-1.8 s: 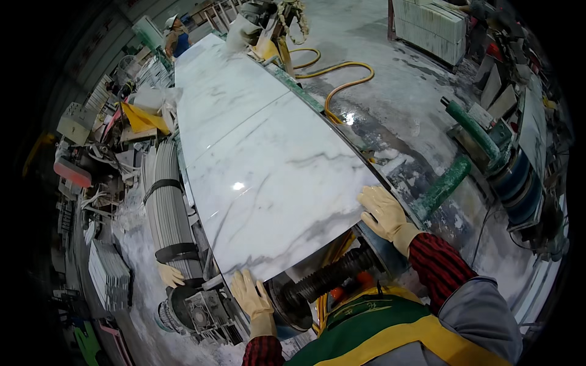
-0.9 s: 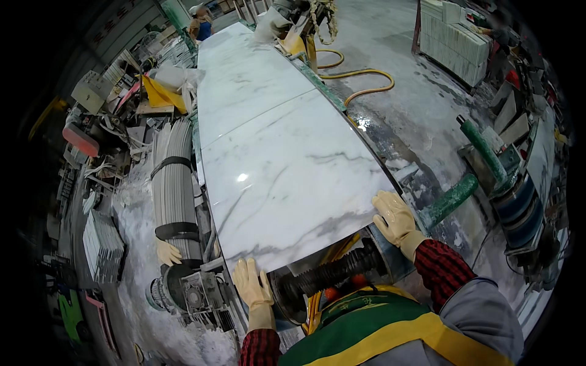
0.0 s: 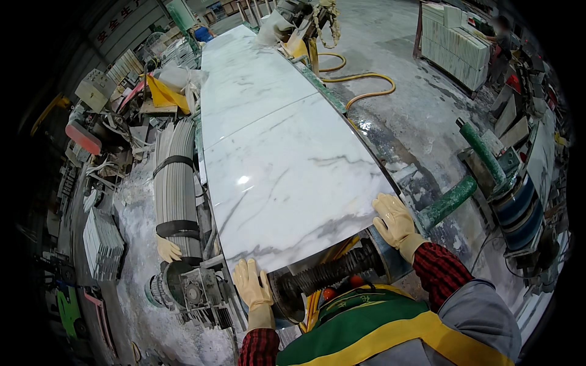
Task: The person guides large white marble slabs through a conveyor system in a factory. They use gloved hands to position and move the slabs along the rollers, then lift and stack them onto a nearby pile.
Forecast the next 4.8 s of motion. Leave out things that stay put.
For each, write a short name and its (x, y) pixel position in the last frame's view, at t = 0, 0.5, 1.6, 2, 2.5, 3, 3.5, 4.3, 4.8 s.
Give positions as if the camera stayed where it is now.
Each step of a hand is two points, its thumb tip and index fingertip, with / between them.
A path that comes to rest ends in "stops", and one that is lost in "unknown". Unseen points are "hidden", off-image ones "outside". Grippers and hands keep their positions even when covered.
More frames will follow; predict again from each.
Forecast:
white marble slab with bold grey veins: (297, 205) (297, 206) (298, 208) (299, 210) (299, 211) (300, 212) (300, 213) stops
left hand: (262, 273)/(251, 260) (262, 275)/(251, 262) (263, 279)/(252, 266) (263, 280)/(253, 267) (265, 281)/(254, 269) (266, 284)/(255, 272) (268, 286)/(257, 274) (268, 289)/(257, 278) (270, 292)/(258, 281)

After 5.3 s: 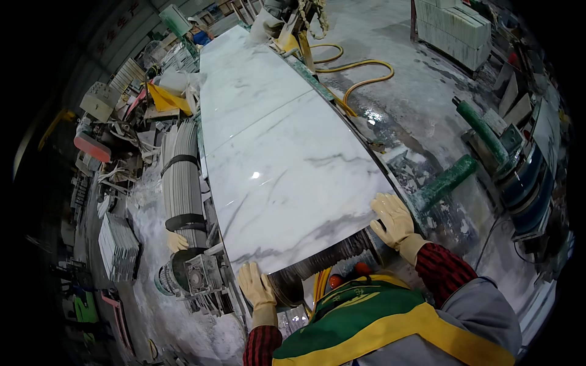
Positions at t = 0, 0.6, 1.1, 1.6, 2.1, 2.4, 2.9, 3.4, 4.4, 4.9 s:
white marble slab with bold grey veins: (295, 203) (310, 202) (315, 203) (308, 211) (307, 218) (303, 220) (299, 223) (330, 258) (445, 222) (517, 200)
left hand: (263, 274)/(253, 263) (266, 280)/(252, 269) (269, 284)/(253, 273) (276, 286)/(258, 275) (293, 273)/(280, 249) (287, 262)/(283, 246) (288, 264)/(286, 253) (299, 280)/(287, 255) (348, 236)/(338, 241) (476, 195)/(463, 202)
right hand: (375, 222)/(376, 203) (374, 224)/(375, 204) (375, 227)/(376, 206) (376, 226)/(376, 207) (380, 234)/(382, 215) (352, 271)/(355, 256) (333, 237)/(333, 236) (356, 277)/(352, 282) (429, 252)/(428, 243) (531, 216)/(529, 211)

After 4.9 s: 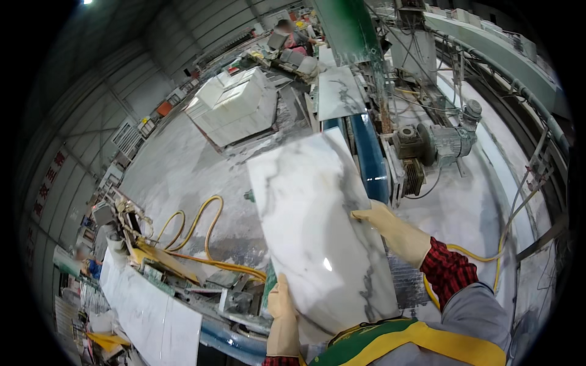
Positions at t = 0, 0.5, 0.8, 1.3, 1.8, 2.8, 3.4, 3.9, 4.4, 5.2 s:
white marble slab with bold grey veins: (320, 229) (356, 204) (354, 182) (348, 161) (347, 152) (341, 139) (343, 131) hidden hidden hidden
left hand: (281, 275)/(289, 282) (320, 222)/(323, 227) (323, 201)/(326, 212) (322, 195)/(330, 204) (323, 200)/(331, 209) (332, 183)/(337, 195) (305, 263)/(314, 264) (317, 317)/(324, 314) outside outside
right hand: (351, 215)/(350, 209) (388, 195)/(388, 193) (382, 176)/(382, 176) (392, 198)/(391, 208) (388, 192)/(391, 208) (365, 157)/(370, 167) (353, 195)/(357, 205) (322, 268)/(329, 278) (263, 346)/(272, 349) unknown

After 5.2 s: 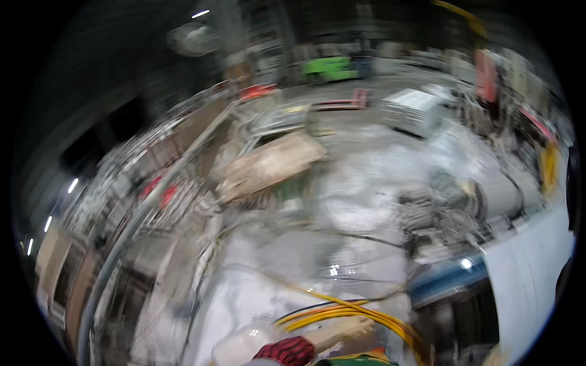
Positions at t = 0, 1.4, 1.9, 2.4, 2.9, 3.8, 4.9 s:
white marble slab with faint speckles: (515, 295) (510, 284) (509, 285) (507, 286) stops
left hand: (373, 319)/(371, 326) (457, 268)/(469, 258) (455, 268)/(467, 258) stops

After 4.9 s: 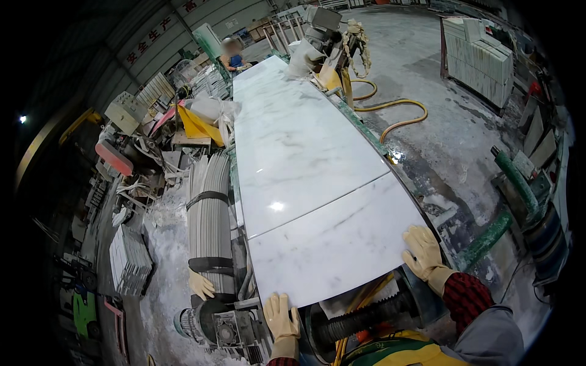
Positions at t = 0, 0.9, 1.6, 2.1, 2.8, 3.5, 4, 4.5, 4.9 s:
white marble slab with faint speckles: (330, 243) (332, 243) (330, 248) (330, 246) (333, 246) (337, 249) (337, 253) stops
left hand: (295, 309)/(284, 296) (295, 310)/(285, 298) (292, 310)/(283, 300) (289, 311)/(281, 300) (289, 314)/(282, 302) (292, 316)/(282, 304) (295, 318)/(285, 308) stops
right hand: (407, 253)/(408, 237) (407, 256)/(409, 243) (406, 259)/(408, 242) (405, 262)/(408, 245) (406, 262)/(409, 245) (414, 259)/(414, 252) (415, 262)/(415, 251) stops

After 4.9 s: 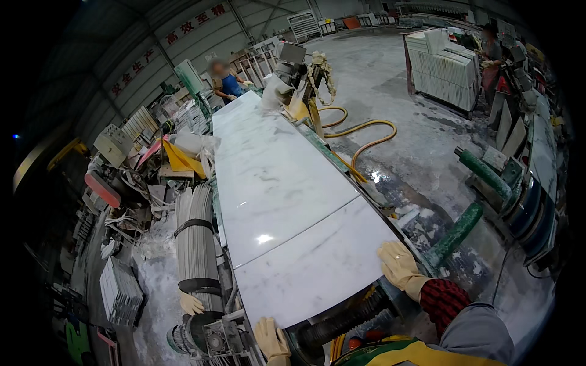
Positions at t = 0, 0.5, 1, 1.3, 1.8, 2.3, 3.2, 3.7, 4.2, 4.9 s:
white marble slab with faint speckles: (313, 265) (314, 265) (316, 272) (310, 268) (317, 263) (316, 273) (328, 270) (359, 304) (362, 315) (495, 218)
left hand: (278, 329)/(271, 320) (279, 328)/(270, 317) (283, 337)/(274, 326) (281, 333)/(270, 321) (290, 336)/(279, 327) (301, 354)/(290, 345) (293, 340)/(289, 331) (322, 306)/(311, 289) (324, 325)/(307, 324) (463, 243)/(451, 248)
right hand: (384, 263)/(382, 253) (384, 264)/(382, 254) (390, 267)/(386, 260) (384, 267)/(382, 256) (379, 288)/(377, 281) (346, 301)/(339, 305) (344, 290)/(344, 287) (383, 334)/(379, 331) (377, 342)/(370, 340) (526, 241)/(523, 235)

